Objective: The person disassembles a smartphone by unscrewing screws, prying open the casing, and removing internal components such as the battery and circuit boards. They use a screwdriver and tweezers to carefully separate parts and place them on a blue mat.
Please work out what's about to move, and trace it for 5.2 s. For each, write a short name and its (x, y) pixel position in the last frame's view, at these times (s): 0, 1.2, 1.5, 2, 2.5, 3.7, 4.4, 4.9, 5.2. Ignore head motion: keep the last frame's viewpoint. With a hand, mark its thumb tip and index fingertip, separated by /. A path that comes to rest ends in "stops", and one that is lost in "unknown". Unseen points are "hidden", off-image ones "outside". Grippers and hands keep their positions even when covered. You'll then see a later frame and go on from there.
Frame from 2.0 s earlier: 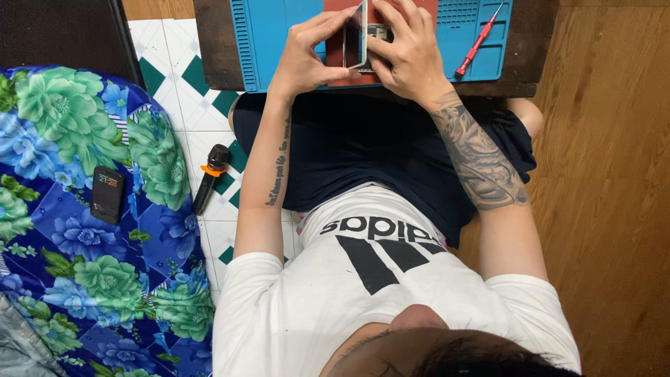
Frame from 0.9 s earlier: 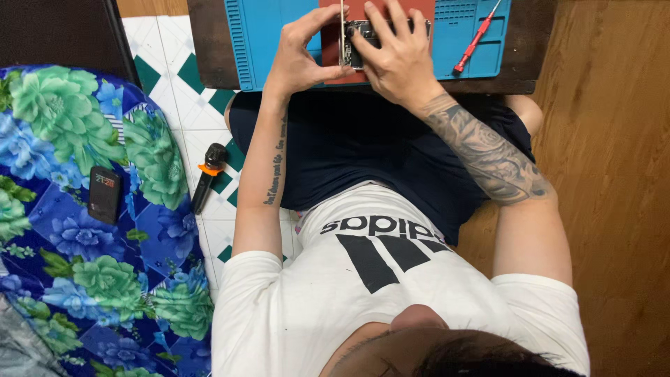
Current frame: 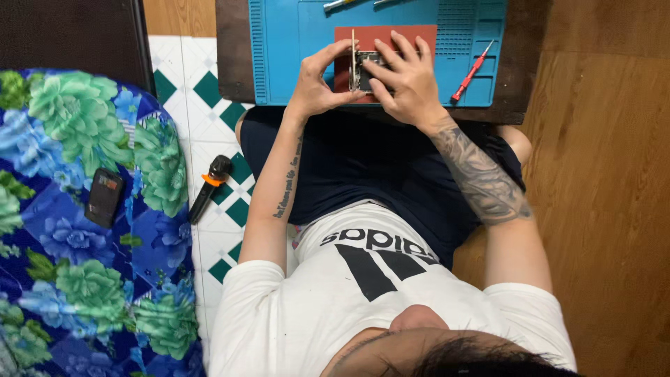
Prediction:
opened white smartphone: (371, 71) (377, 70) (379, 70) (379, 72) (378, 72) (375, 73) (390, 73) (374, 75) (375, 74)
right hand: (371, 80)/(365, 63) (366, 84)/(366, 60) (364, 83)/(367, 59) (368, 89)/(369, 57) (361, 91)/(366, 59) (363, 91)/(366, 60) (359, 98)/(363, 58) (365, 90)/(365, 61) (363, 90)/(364, 58)

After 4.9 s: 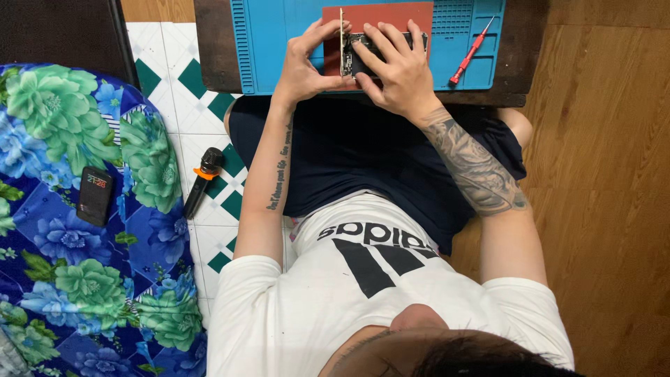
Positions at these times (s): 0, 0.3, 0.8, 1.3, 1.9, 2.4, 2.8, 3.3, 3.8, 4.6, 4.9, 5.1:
opened white smartphone: (366, 57) (367, 56) (368, 55) (371, 55) (364, 58) (371, 55) (375, 53) (382, 59) (385, 54) (378, 51) (380, 48) (381, 45)
red screwdriver: (471, 53) (471, 53) (471, 53) (471, 53) (471, 53) (471, 53) (468, 51) (449, 13) outside (414, 65) stops
left hand: (357, 77)/(346, 24) (358, 79)/(347, 26) (361, 82)/(349, 24) (361, 83)/(349, 24) (358, 78)/(348, 28) (352, 71)/(341, 22) (355, 68)/(341, 20) (364, 82)/(350, 23) (365, 80)/(359, 23) (368, 75)/(353, 37) (369, 71)/(360, 36) (371, 68)/(361, 35)
right hand: (357, 74)/(356, 42) (355, 74)/(355, 39) (350, 77)/(356, 42) (352, 78)/(356, 44) (352, 77)/(355, 45) (489, 65)/(469, 41) (476, 48)/(474, 42) (462, 12)/(451, 0) outside (388, 57)/(399, 63) (387, 57)/(396, 62) (389, 56)/(394, 61)

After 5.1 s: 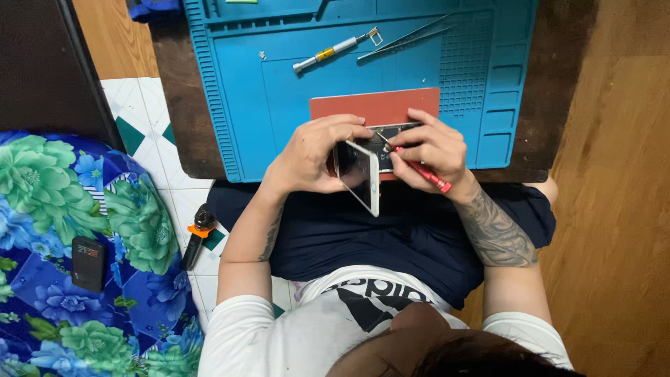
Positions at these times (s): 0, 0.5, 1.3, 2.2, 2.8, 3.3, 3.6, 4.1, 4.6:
red screwdriver: (418, 168) (456, 126) hidden (452, 55) stops
metal tweezers: (403, 41) (403, 41) (448, 20) (411, 168) stops
left hand: (370, 172)/(357, 142) (368, 163)/(353, 145) (367, 168)/(367, 138) (362, 159)/(347, 146) stops
right hand: (391, 153)/(397, 160) (424, 116)/(423, 113) (437, 32)/(448, 16) (388, 157)/(392, 164) (388, 159)/(391, 164) (386, 160)/(388, 162) (387, 157)/(390, 160) stops

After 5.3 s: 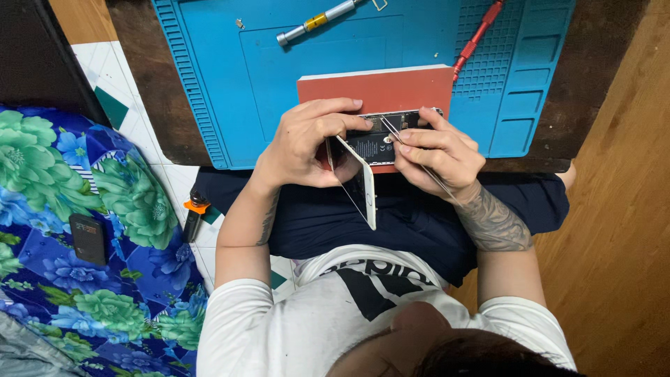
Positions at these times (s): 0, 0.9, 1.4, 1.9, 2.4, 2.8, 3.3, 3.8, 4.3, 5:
metal tweezers: (420, 162) (425, 157) (474, 144) (459, 157) (448, 171) (519, 136) (471, 190) (446, 192) (447, 162) (450, 165)
right hand: (394, 145)/(400, 153) (406, 139)/(411, 153) (434, 127)/(455, 136) (440, 132)/(452, 155) (432, 134)/(433, 162) (487, 121)/(529, 119) (431, 165)/(457, 179) (420, 172)/(431, 184) (425, 142)/(438, 162) (418, 140)/(435, 164)

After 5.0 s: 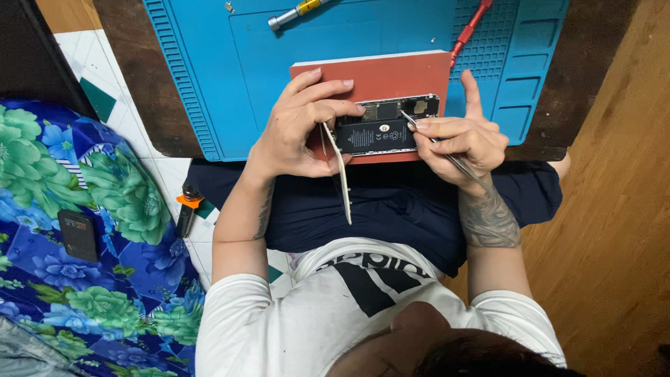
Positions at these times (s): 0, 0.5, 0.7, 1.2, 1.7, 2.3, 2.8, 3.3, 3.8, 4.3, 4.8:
metal tweezers: (446, 153) (452, 153) (454, 153) (456, 150) (441, 186) (470, 180) (466, 197) (448, 161) (408, 195) (410, 196) (416, 197)
black phone battery: (378, 136) (378, 136) (378, 136) (378, 136) (378, 136) (378, 136) (378, 136) (378, 136) (378, 136) (385, 130) (394, 129)
left hand: (358, 152)/(332, 132) (354, 155)/(338, 127) (354, 155)/(337, 126) (353, 153)/(345, 119) (354, 150)/(338, 128) (350, 150)/(340, 126) (349, 147)/(344, 122) (354, 157)/(334, 128) (355, 157)/(339, 126) (349, 147)/(345, 121) (351, 149)/(349, 121)
right hand: (414, 128)/(431, 152) (418, 131)/(440, 152) (418, 133)/(443, 152) (414, 132)/(438, 145) (403, 173)/(415, 176) (457, 207)/(517, 112) (434, 196)/(429, 174) (423, 162)/(438, 157) (395, 189)/(400, 188) (406, 181)/(404, 185) (400, 168)/(405, 174)

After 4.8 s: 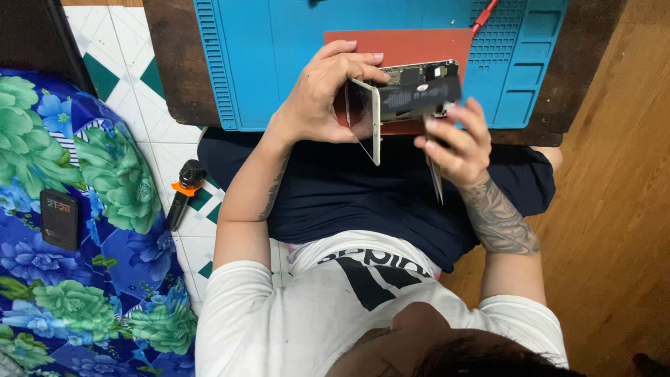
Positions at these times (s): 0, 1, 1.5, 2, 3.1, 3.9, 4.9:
opened white smartphone: (398, 92) (412, 88) (398, 85) (384, 85) (379, 77) (382, 80) (388, 86)
metal tweezers: (433, 165) hidden hidden (458, 95) (419, 96) (402, 93) (405, 113)
black phone battery: (417, 97) (433, 12) hidden hidden hidden hidden hidden
left hand: (376, 114)/(380, 81) (385, 121)/(379, 75) (376, 136)/(356, 81) (377, 132)/(351, 52) (375, 112)/(364, 61) (384, 111)/(362, 59) (382, 121)/(364, 58)
right hand: (417, 140)/(425, 141) (445, 25)/(442, 21) outside/(514, 10) (427, 92)/(418, 77) (396, 87)/(395, 92) (379, 75)/(368, 70) (373, 88)/(358, 89)

